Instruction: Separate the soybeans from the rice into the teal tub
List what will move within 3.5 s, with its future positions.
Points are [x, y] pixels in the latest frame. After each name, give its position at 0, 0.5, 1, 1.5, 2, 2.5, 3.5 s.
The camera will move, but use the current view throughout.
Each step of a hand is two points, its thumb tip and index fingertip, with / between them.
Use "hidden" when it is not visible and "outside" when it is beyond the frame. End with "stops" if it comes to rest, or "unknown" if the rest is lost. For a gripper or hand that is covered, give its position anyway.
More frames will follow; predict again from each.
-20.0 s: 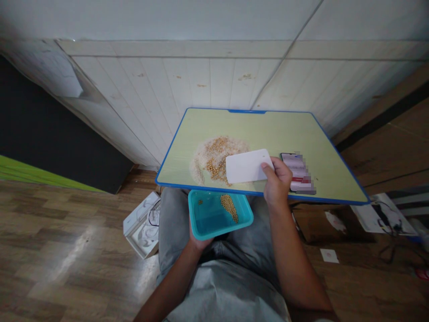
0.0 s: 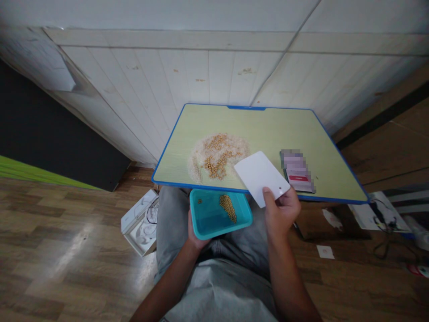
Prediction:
white plastic card: [261, 178] [250, 181] [254, 181] stops
right hand: [263, 187]/[269, 189] [253, 190]/[258, 192] [256, 190]/[262, 193] [253, 188]/[259, 193] [253, 187]/[260, 192] stops

